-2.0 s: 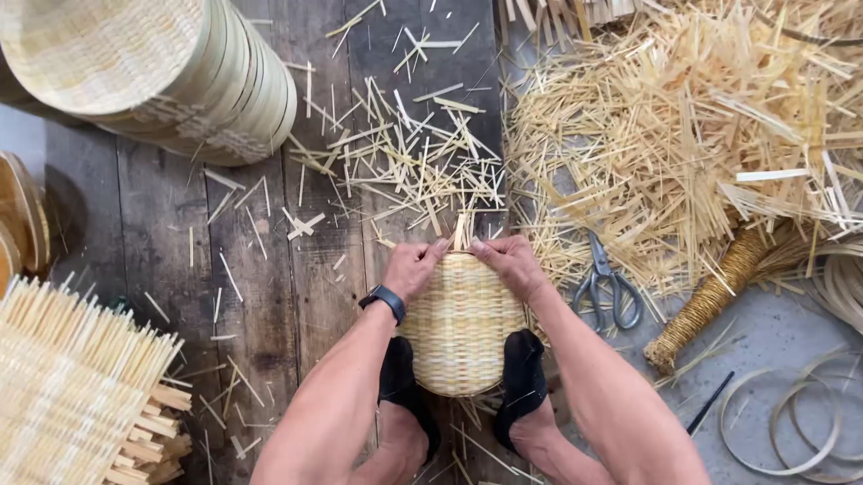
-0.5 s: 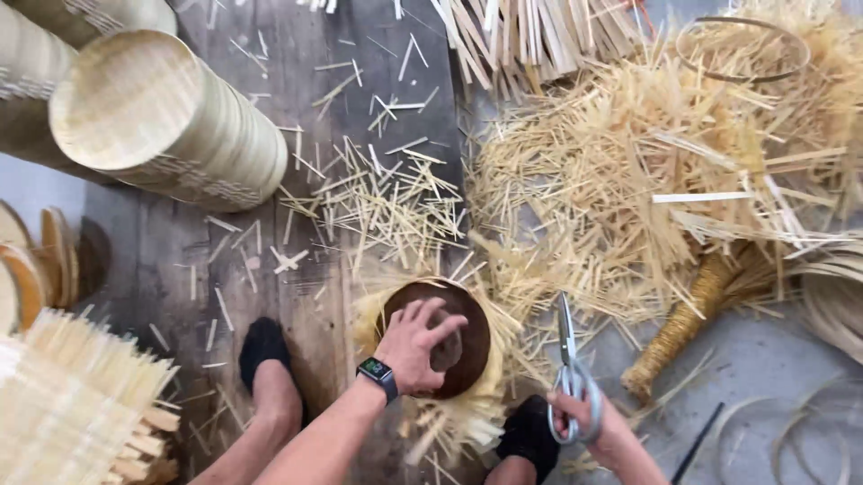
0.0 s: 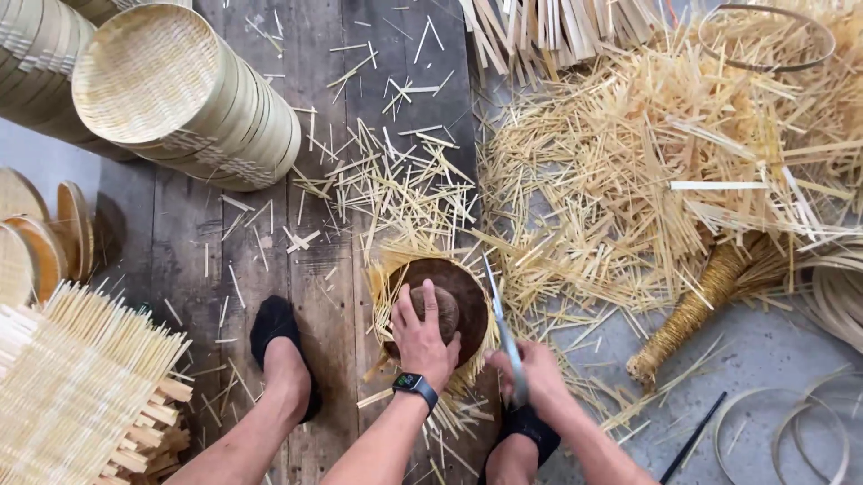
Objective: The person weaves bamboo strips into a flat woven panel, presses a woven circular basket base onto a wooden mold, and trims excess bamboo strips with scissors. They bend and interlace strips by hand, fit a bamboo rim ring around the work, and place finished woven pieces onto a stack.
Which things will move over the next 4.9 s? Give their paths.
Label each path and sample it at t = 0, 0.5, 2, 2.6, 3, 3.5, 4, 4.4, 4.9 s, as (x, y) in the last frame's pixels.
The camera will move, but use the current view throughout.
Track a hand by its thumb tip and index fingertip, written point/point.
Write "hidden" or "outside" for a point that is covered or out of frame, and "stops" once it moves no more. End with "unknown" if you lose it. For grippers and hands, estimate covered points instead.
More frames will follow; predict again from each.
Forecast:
grey metal scissors: (508, 344) (538, 325) (519, 295) (536, 302) (540, 298) (531, 298) (531, 302) (535, 300) (543, 311)
round dark wooden mold with knob: (436, 314) (451, 320) (455, 333) (453, 320) (454, 329) (450, 325) stops
round woven bamboo tray: (436, 318) (451, 322) (452, 332) (450, 320) (451, 328) (450, 325) stops
left hand: (457, 336)/(425, 277) (474, 344)/(451, 282) (486, 319)/(438, 246) (472, 351)/(432, 287) (462, 367)/(459, 293) (459, 362)/(471, 301) (482, 353)/(452, 285) (475, 357)/(450, 281) (470, 359)/(461, 290)
right hand: (489, 355)/(498, 368) (538, 349)/(565, 334) (533, 326)/(551, 292) (559, 326)/(567, 307) (561, 310)/(563, 303) (570, 310)/(569, 303) (560, 317)/(572, 311) (560, 316)/(564, 312) (553, 337)/(576, 307)

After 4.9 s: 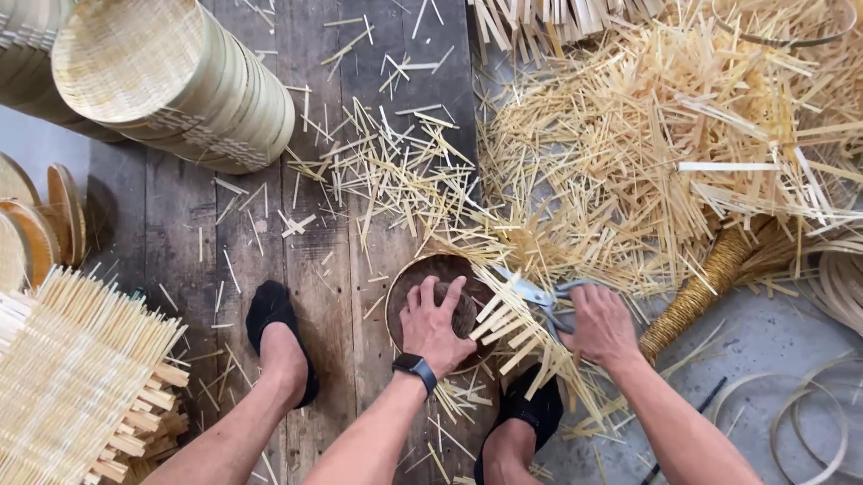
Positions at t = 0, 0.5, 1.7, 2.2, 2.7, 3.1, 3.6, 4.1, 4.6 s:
grey metal scissors: (543, 299) (527, 283) (602, 286) (589, 365) (628, 264) (598, 293) stops
round dark wooden mold with knob: (444, 313) (447, 314) (439, 320) (441, 319) (441, 332) (447, 350) (445, 339) (457, 334) (456, 315)
round woven bamboo tray: (444, 313) (447, 314) (439, 322) (443, 319) (442, 334) (448, 350) (447, 339) (456, 338) (455, 317)
left hand: (469, 348)/(460, 279) (472, 342)/(463, 279) (437, 360)/(474, 319) (455, 351)/(461, 289) (453, 324)/(408, 282) (470, 283)/(458, 282) (400, 285)/(394, 295) (406, 314)/(403, 313) (420, 351)/(423, 343)
right hand: (553, 326)/(577, 296) (541, 306)/(562, 286) (607, 302)/(611, 313) (587, 386)/(606, 384) (605, 290)/(651, 303) (501, 340)/(504, 332) (500, 354)/(502, 349) (514, 334)/(509, 332) (505, 341)/(500, 337)

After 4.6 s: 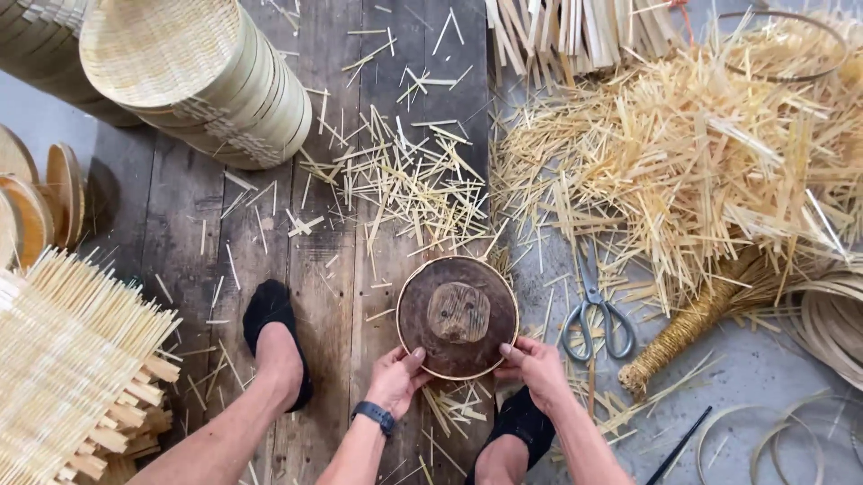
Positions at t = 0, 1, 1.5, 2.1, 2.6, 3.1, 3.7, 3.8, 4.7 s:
round dark wooden mold with knob: (457, 317) (526, 345) (559, 347) (573, 353) (574, 356) (521, 323) (466, 290) (468, 292) hidden
round woven bamboo tray: (457, 318) (428, 313) (439, 301) (162, 47) (176, 57) (184, 44) stops
woven bamboo panel with loose ends: (65, 364) (65, 364) (65, 364) (65, 364) (65, 364) (65, 364) outside outside (435, 325)
left hand: (420, 350)/(423, 343) (359, 296)/(374, 304) (387, 354)/(417, 344) (183, 113)/(200, 89) (197, 122)/(212, 100) (420, 262)/(429, 279) (127, 416)/(153, 383) (135, 415)/(162, 388) (472, 425)/(491, 408)
right hand: (504, 344)/(499, 341) (538, 381)/(553, 317) (581, 380)/(592, 326) (591, 378)/(611, 330) (588, 381)/(610, 334) unknown

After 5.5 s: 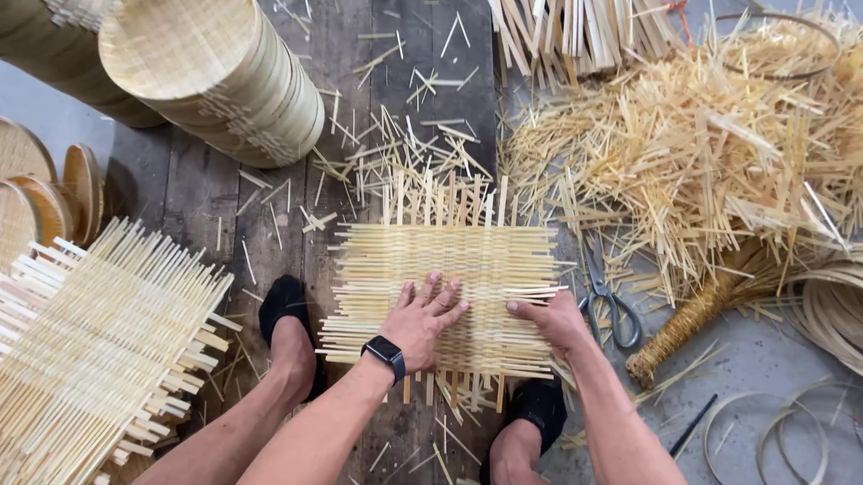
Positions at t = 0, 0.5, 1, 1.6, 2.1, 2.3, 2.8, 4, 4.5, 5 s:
woven bamboo panel with loose ends: (445, 296) (458, 288) (477, 297) (441, 314) stops
thin bamboo rim ring: (763, 445) (763, 445) (851, 482) (550, 263) outside outside (484, 383) (446, 311) stops
left hand: (433, 365)/(469, 301) (439, 353)/(477, 297) (459, 375)/(496, 307) (443, 300)/(465, 282) (452, 316)/(487, 380) (447, 319)/(467, 395) (392, 287)/(408, 310) (390, 297)/(386, 294) (392, 303)/(385, 298) (392, 292)/(388, 294)
right hand: (510, 309)/(512, 292) (577, 310)/(574, 305) outside/(779, 481) (620, 413)/(679, 363) (479, 428)/(462, 393) (472, 407)/(465, 393) (614, 315)/(579, 337) (508, 300)/(516, 294) (507, 301)/(516, 297) (510, 294)/(517, 292)

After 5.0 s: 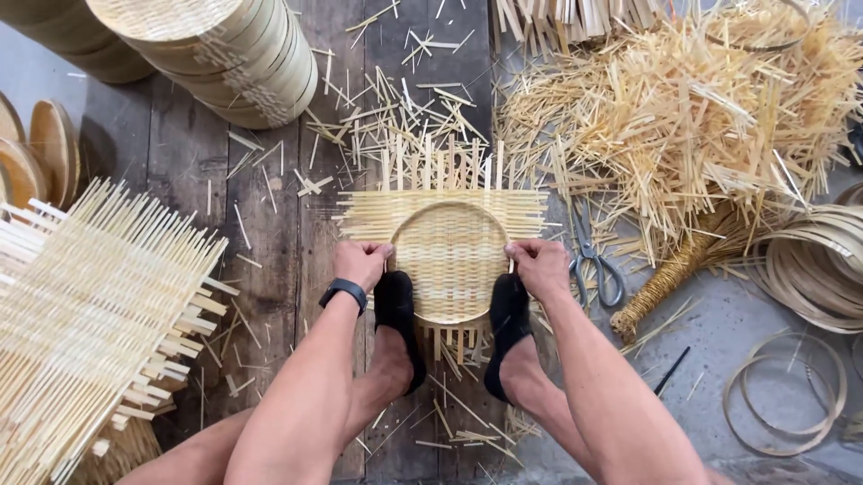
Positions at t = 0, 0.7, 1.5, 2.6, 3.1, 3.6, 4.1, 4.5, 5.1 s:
grey metal scissors: (588, 255) (588, 255) (588, 255) (556, 273) (540, 286) (511, 248) (500, 245) (504, 245) (508, 253)
woven bamboo panel with loose ends: (446, 256) (471, 225) (456, 238) (472, 242) (474, 233) (474, 235) (475, 243) (476, 239) (486, 233)
thin bamboo rim ring: (450, 261) (473, 238) (453, 249) hidden hidden hidden hidden hidden hidden
left hand: (390, 248)/(384, 251) (465, 190)/(469, 184) (448, 187)/(443, 195) (482, 268)/(460, 215) (479, 274)/(464, 200) (468, 274)/(467, 209) (453, 284)/(484, 230) (476, 273)/(467, 211) (484, 266)/(462, 200)
right hand: (509, 248)/(515, 246) (425, 309)/(427, 258) (492, 193)/(484, 197) (558, 290)/(574, 278) (548, 295)/(564, 279) (536, 260)/(553, 247) (535, 253)/(549, 243) (532, 259)/(549, 236) (543, 260)/(549, 246)

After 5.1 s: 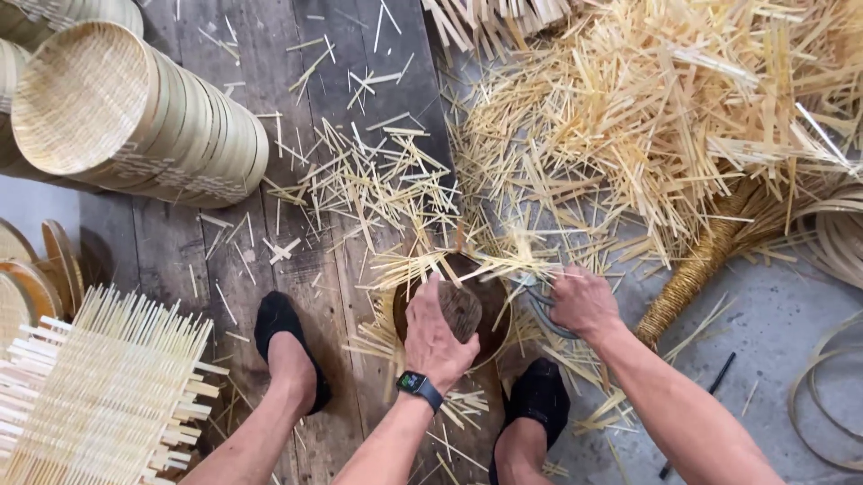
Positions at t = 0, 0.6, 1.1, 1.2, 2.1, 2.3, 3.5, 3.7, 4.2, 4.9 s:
grey metal scissors: (531, 283) (529, 285) (548, 285) (546, 286) (515, 277) (529, 287) (511, 288) (540, 273) (519, 289) (544, 269)
round dark wooden mold with knob: (453, 311) (455, 319) (456, 314) (458, 315) (445, 319) (445, 318) (445, 334) (444, 333) (441, 330) (445, 340)
woven bamboo panel with loose ends: (450, 313) (452, 319) (453, 314) (456, 315) (445, 319) (445, 318) (445, 334) (444, 333) (441, 330) (445, 340)
thin bamboo rim ring: hidden hidden hidden hidden (445, 319) (445, 318) (445, 334) (444, 333) (441, 330) (445, 340)
left hand: (474, 332)/(430, 271) (479, 343)/(446, 278) (477, 344)/(458, 282) (477, 345)/(461, 282) (470, 346)/(465, 290) (474, 343)/(452, 283) (441, 374)/(475, 348) (439, 377)/(472, 350) (441, 380)/(470, 351) (444, 385)/(468, 372)
right hand: (558, 297)/(563, 279) (557, 300)/(566, 286) (565, 297)/(572, 280) (564, 302)/(572, 279) (538, 294)/(554, 274) (561, 296)/(566, 285) (543, 300)/(548, 286) (553, 295)/(564, 286) (535, 309)/(552, 297) (558, 286)/(571, 284)

